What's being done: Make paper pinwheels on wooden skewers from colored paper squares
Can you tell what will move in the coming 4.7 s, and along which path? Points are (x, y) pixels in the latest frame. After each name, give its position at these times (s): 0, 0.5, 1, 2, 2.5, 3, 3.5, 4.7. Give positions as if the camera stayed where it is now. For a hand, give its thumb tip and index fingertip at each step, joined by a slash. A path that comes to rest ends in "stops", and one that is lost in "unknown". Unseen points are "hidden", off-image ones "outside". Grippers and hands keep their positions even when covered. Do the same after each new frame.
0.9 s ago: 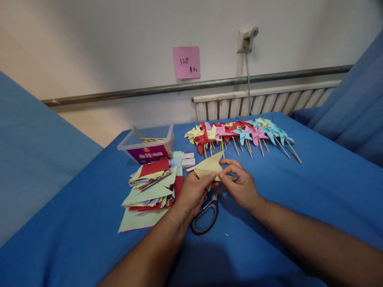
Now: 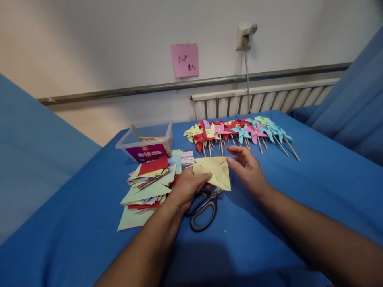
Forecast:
yellow paper pinwheel: (214, 171) (217, 183) (216, 170) (205, 167) (209, 167) stops
left hand: (214, 175)/(215, 167) (219, 187)/(219, 183) (216, 172)/(215, 173) (207, 169)/(208, 161) (215, 172)/(215, 169) (216, 173)/(216, 169) stops
right hand: (227, 160)/(229, 151) (215, 184)/(216, 177) (220, 168)/(224, 163) (220, 186)/(209, 179) (219, 177)/(220, 179) (219, 176)/(221, 179) stops

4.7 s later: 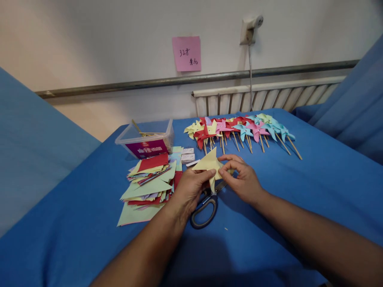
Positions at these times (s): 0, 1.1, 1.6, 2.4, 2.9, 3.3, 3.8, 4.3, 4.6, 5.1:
yellow paper pinwheel: (211, 166) (220, 184) (220, 168) (214, 166) (212, 165) (213, 168) (215, 169) (214, 169) (214, 169) (221, 174)
left hand: (219, 171)/(218, 167) (219, 190)/(224, 184) (215, 167)/(213, 167) (213, 168)/(214, 163) (212, 167)/(213, 161) (216, 169)/(215, 165) (219, 170)/(215, 169) (219, 171)/(215, 170) (219, 171)/(216, 170) (219, 178)/(222, 173)
right hand: (221, 171)/(222, 175) (219, 184)/(217, 172) (221, 165)/(224, 161) (222, 170)/(226, 152) (220, 174)/(219, 176) (223, 172)/(224, 176) (222, 173)/(224, 176) (221, 173)/(224, 177) (222, 173)/(223, 177) (224, 162)/(226, 155)

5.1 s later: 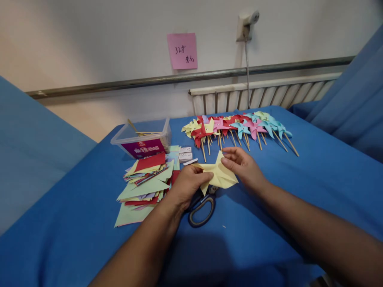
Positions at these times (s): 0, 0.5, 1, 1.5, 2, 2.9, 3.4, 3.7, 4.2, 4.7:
yellow paper pinwheel: (218, 173) (217, 176) (219, 169) (209, 166) (211, 168) (212, 167) (213, 170) (215, 174) (215, 169) (203, 162)
left hand: (217, 176)/(219, 171) (217, 174)/(214, 174) (219, 171)/(220, 166) (208, 163)/(209, 159) (214, 169)/(213, 163) (217, 170)/(215, 165) (215, 171)/(215, 165) (217, 177)/(217, 171) (219, 173)/(214, 172) (205, 163)/(201, 162)
right hand: (221, 161)/(223, 154) (214, 170)/(218, 166) (219, 164)/(224, 159) (224, 171)/(223, 154) (216, 173)/(219, 176) (217, 170)/(220, 174) (220, 164)/(222, 161) (214, 174)/(217, 166) (216, 168)/(219, 162) (220, 162)/(222, 159)

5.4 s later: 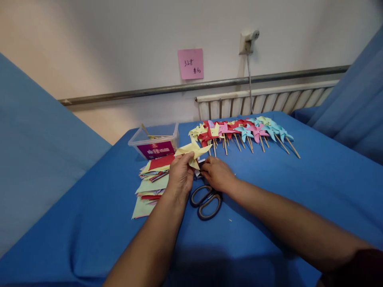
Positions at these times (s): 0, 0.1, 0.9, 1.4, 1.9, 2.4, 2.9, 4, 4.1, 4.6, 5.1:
yellow paper pinwheel: (194, 151) (195, 153) (195, 152) (198, 153) (206, 156) stops
left hand: (196, 153)/(194, 152) (196, 153)/(194, 153) (197, 153)/(195, 152) (199, 153)/(196, 152) (207, 156)/(203, 157) (209, 157)/(205, 159) stops
right hand: (202, 172)/(201, 172) (201, 171)/(201, 170) (202, 168)/(197, 167) (205, 161)/(204, 163) (226, 167)/(223, 167) (221, 171)/(223, 173) (221, 171)/(220, 173) (222, 172)/(221, 174) (223, 171)/(221, 173) (223, 173)/(223, 175) (224, 174)/(224, 175)

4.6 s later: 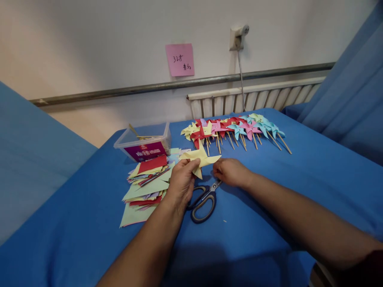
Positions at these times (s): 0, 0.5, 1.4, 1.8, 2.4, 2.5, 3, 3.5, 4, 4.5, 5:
small metal pin: hidden hidden hidden hidden (218, 165) (217, 165) (209, 164) (209, 164) hidden hidden hidden
left hand: (202, 159)/(198, 160) (202, 159)/(198, 161) (202, 160)/(198, 163) (202, 159)/(198, 162) (201, 159)/(198, 161) (201, 159)/(197, 161) (208, 162)/(206, 164) (209, 163)/(206, 163) (210, 164)/(207, 163) (209, 165)/(207, 166) (208, 168)/(208, 165)
right hand: (217, 174)/(217, 175) (218, 174)/(218, 175) (218, 174)/(217, 176) (220, 173)/(218, 175) (221, 168)/(221, 169) (220, 158)/(221, 160) (212, 164)/(212, 166) stops

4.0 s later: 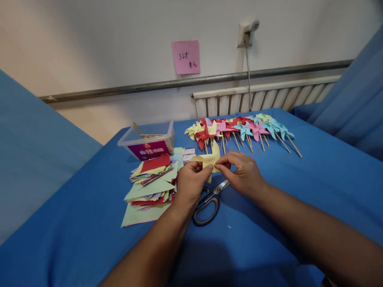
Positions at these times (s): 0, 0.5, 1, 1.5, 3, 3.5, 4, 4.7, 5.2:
yellow paper pinwheel: (211, 161) (212, 161) (212, 160) (212, 162) (213, 163) (216, 156) (211, 153) (208, 162) (212, 164)
left hand: (216, 165)/(212, 164) (214, 166)/(212, 168) (213, 169)/(213, 167) (216, 166)/(213, 166) (216, 166)/(212, 167) (211, 164)/(203, 156) (218, 167)/(216, 157) (209, 160)/(209, 163) (218, 167)/(214, 161)
right hand: (218, 166)/(218, 168) (218, 166)/(218, 168) (218, 166)/(218, 169) (215, 166)/(218, 159) (214, 165)/(218, 164) (219, 157)/(221, 159) (218, 163)/(214, 160) (217, 165)/(215, 157) (214, 164)/(218, 166)

